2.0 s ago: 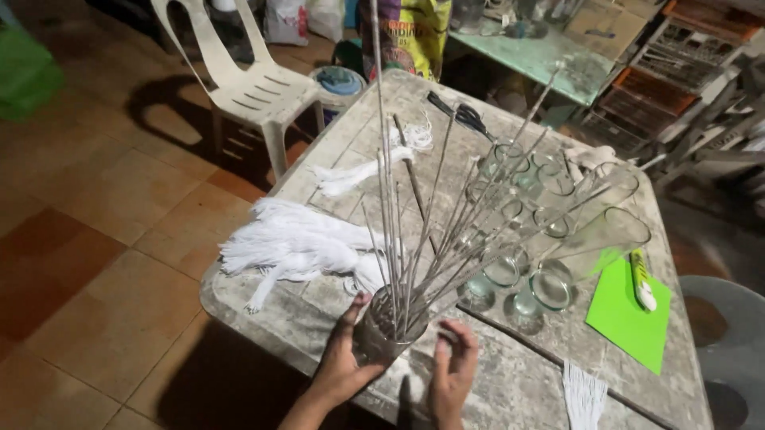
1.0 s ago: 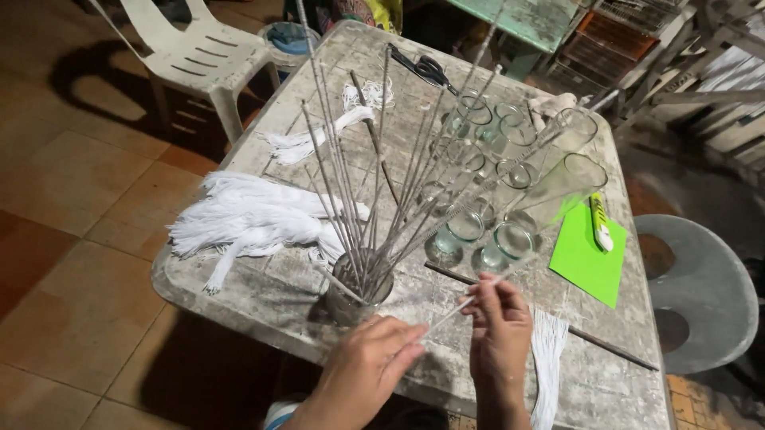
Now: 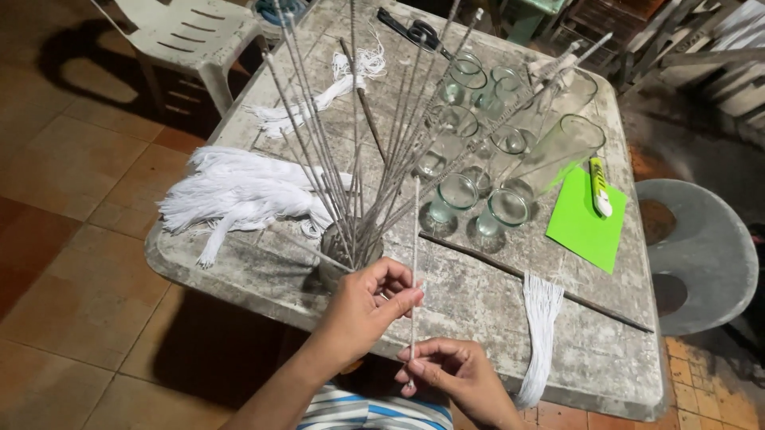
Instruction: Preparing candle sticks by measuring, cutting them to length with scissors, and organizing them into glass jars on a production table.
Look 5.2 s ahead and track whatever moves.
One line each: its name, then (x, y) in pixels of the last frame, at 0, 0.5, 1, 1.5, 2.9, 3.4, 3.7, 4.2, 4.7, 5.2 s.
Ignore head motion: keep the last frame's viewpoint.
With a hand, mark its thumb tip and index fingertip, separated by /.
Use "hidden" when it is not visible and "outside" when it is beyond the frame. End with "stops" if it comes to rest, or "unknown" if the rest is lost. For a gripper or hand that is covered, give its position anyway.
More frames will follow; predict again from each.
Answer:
medium waxed wick stick: (415, 282) (418, 288) (424, 299) (418, 303) (441, 286) (431, 292) (265, 289) (301, 238) hidden hidden
long waxed wick stick: hidden hidden hidden hidden hidden hidden hidden (536, 237) (473, 281) (483, 276)
left hand: (421, 293)/(414, 290) (427, 306)/(422, 294) (419, 290)/(430, 284) (427, 298)/(429, 296) (450, 316)/(446, 303) (438, 325)/(435, 326) (297, 322)/(308, 317) (318, 246)/(317, 234) (452, 329)/(461, 308) (450, 363)/(466, 359)
right hand: (412, 367)/(402, 361) (409, 367)/(401, 364) (412, 378)/(394, 380) (413, 378)/(395, 384) (440, 364)/(412, 359) (435, 358)/(408, 363) (392, 302)/(392, 290) (505, 247)/(507, 241) (477, 269)/(478, 271) (467, 300)/(470, 273)

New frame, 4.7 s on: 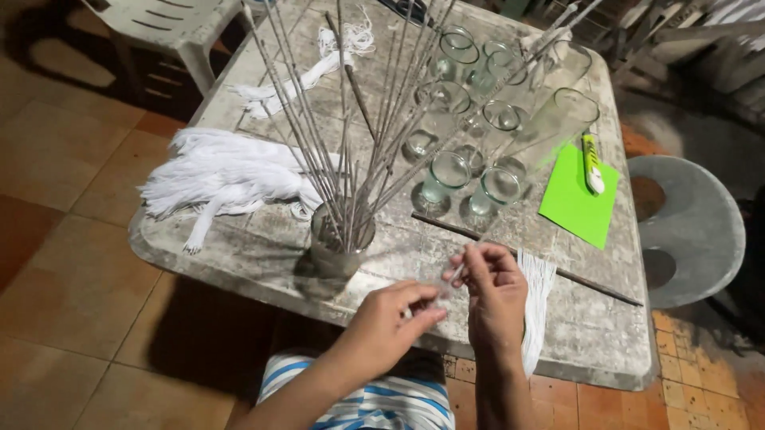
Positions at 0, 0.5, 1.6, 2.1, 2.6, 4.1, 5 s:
long waxed wick stick: (465, 264) (475, 259) (102, 220) hidden hidden hidden hidden
left hand: (444, 313)/(453, 292) (442, 347)/(459, 342) (281, 251)/(281, 244) (329, 237)/(331, 223) (333, 234)/(332, 224) (409, 302)/(424, 277) (313, 217)/(317, 211)
right hand: (469, 252)/(470, 254) (459, 283)/(462, 257) (392, 237)/(392, 237) (357, 207)/(365, 201) (347, 214)/(349, 211) (424, 237)/(419, 223) (352, 235)/(349, 228)

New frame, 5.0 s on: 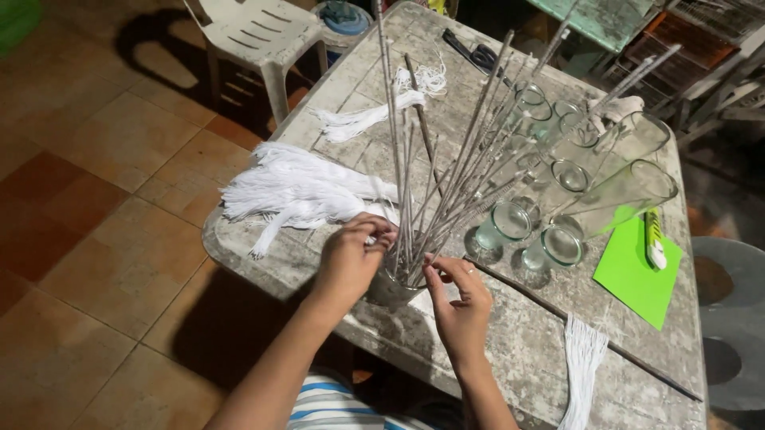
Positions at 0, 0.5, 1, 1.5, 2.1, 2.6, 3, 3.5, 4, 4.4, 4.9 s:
long waxed wick stick with knobbed tip: (388, 137) (242, 115) (395, 203) (375, 176) (362, 191) stops
short waxed wick stick: hidden hidden hidden (454, 329) (458, 335) (461, 359) (467, 353) (486, 367) (536, 339) (506, 344) (507, 340)
small green-tinted glass: (556, 247) (556, 247) (556, 247) (556, 247) (556, 247) (556, 247) (556, 247) (561, 251) (505, 347) (498, 343) (498, 339)
left hand: (388, 244)/(392, 239) (314, 203)/(322, 194) (406, 291)/(409, 280) (409, 243)/(400, 237) (471, 333)/(478, 306) (473, 310)/(475, 313) (476, 325)/(480, 310) (491, 343)/(489, 332) (534, 343)/(539, 333) (506, 342)/(513, 336) (507, 339)/(506, 337)
right hand: (427, 269)/(426, 262) (437, 284)/(450, 257) (408, 346)/(391, 335) (456, 341)/(434, 325) (449, 362)/(443, 347) (446, 412)/(445, 356) (453, 383)/(440, 358) (536, 253)/(592, 246) (473, 363)/(516, 323) (474, 358)/(511, 320) (469, 355)/(504, 316)

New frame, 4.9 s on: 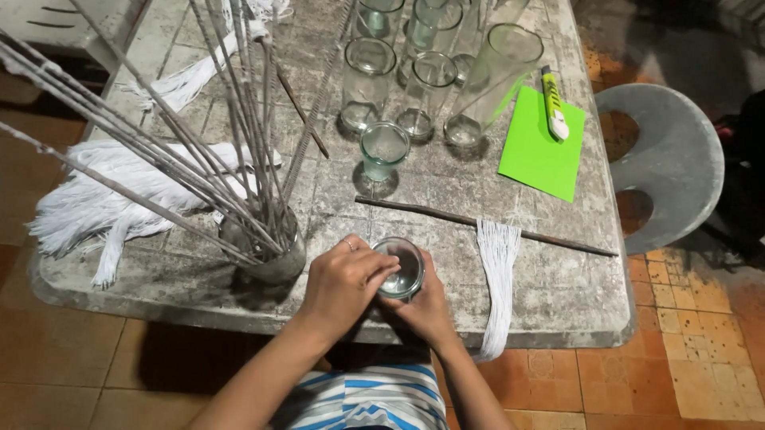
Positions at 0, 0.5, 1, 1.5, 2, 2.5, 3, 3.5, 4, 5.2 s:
short waxed wick stick: (393, 270) (391, 267) (391, 271) (397, 276) (407, 296) (404, 297) (403, 310) (405, 312) (406, 315) (342, 297)
small green-tinted glass: (397, 269) (398, 266) (400, 267) (403, 284) (411, 307) (412, 308) (409, 320) (408, 320) (408, 321) (418, 247)
left hand: (393, 269)/(392, 267) (388, 251)/(381, 262) (389, 246)/(385, 254) (395, 268)/(391, 261) (406, 285)/(397, 279) (402, 284)/(402, 283) (398, 295)/(393, 292) (396, 294)/(392, 295) (397, 302)/(393, 293) (342, 304)/(337, 300)
right hand: (372, 296)/(398, 244) (374, 292)/(400, 243) (380, 292)/(403, 245) (385, 311)/(402, 259) (427, 326)/(401, 267) (426, 328)/(402, 265) (422, 340)/(401, 281) (420, 340)/(406, 282) (421, 341)/(406, 284) (346, 304)/(341, 297)

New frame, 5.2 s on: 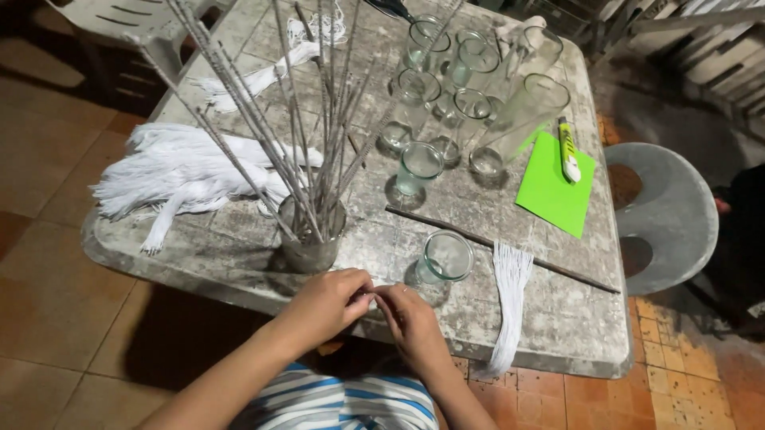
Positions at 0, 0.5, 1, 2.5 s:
short waxed wick stick: (372, 295) (376, 283) (393, 299) (405, 310)
small green-tinted glass: (442, 262) (442, 262) (442, 262) (490, 184)
left hand: (370, 302)/(366, 298) (372, 288)/(368, 289) (392, 301)/(388, 300) (483, 223)/(498, 192)
right hand: (376, 302)/(371, 295) (378, 292)/(374, 289) (399, 303)/(397, 304) (415, 312)/(410, 308)

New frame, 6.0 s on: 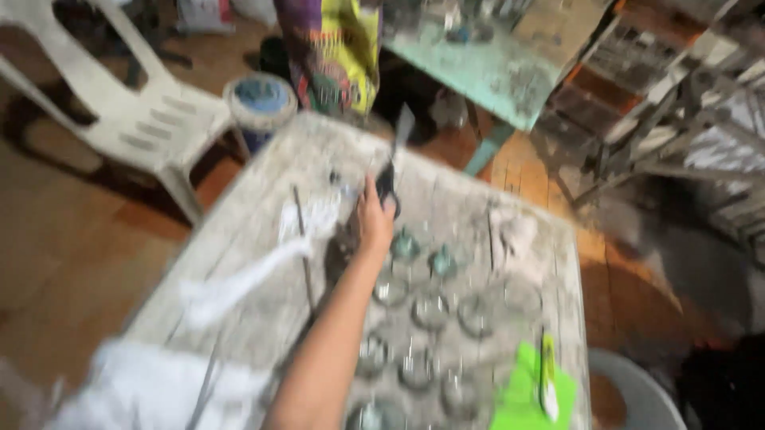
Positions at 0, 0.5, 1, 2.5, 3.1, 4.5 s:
small green-tinted glass: (445, 424) (445, 424) (445, 424) (445, 424) outside outside
black-handled scissors: (390, 170) outside outside outside stops
left hand: (387, 205)/(366, 178) outside outside outside outside outside

